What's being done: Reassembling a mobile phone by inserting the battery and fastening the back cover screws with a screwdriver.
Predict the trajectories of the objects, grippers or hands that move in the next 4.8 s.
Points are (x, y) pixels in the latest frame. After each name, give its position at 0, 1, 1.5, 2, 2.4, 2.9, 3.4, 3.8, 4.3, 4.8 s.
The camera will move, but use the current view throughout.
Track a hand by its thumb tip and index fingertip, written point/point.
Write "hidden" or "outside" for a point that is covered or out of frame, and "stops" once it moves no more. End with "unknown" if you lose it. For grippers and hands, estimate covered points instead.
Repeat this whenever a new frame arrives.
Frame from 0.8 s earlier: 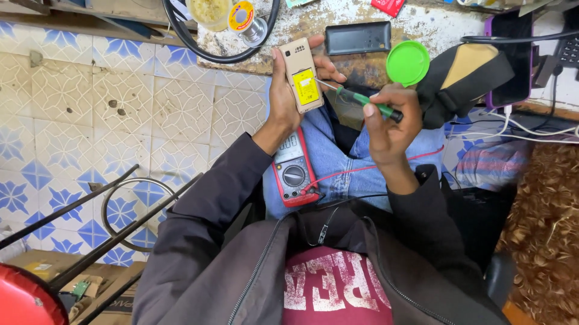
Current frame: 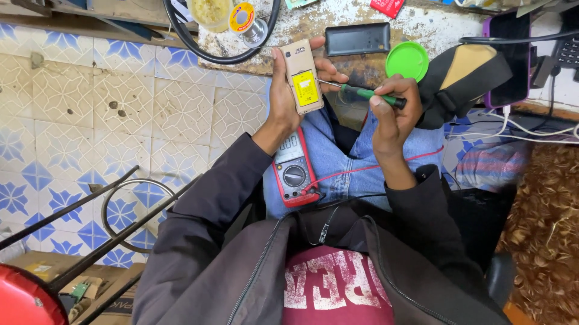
green-handled screwdriver: (362, 92) (362, 89) (362, 92) (360, 95) (355, 95) (355, 89) (356, 84) stops
left hand: (274, 51)/(326, 41) (277, 53)/(328, 46) (278, 53)/(330, 48) (287, 55)/(331, 49) (286, 54)/(331, 50) stops
right hand: (378, 96)/(380, 94) (380, 86)/(383, 89) (381, 87)/(384, 90) (356, 92)/(359, 91) (348, 98)/(352, 89) (350, 91)/(354, 82) (351, 88)/(356, 79) (348, 88)/(354, 78) (351, 87)/(357, 77) (345, 86)/(360, 80)

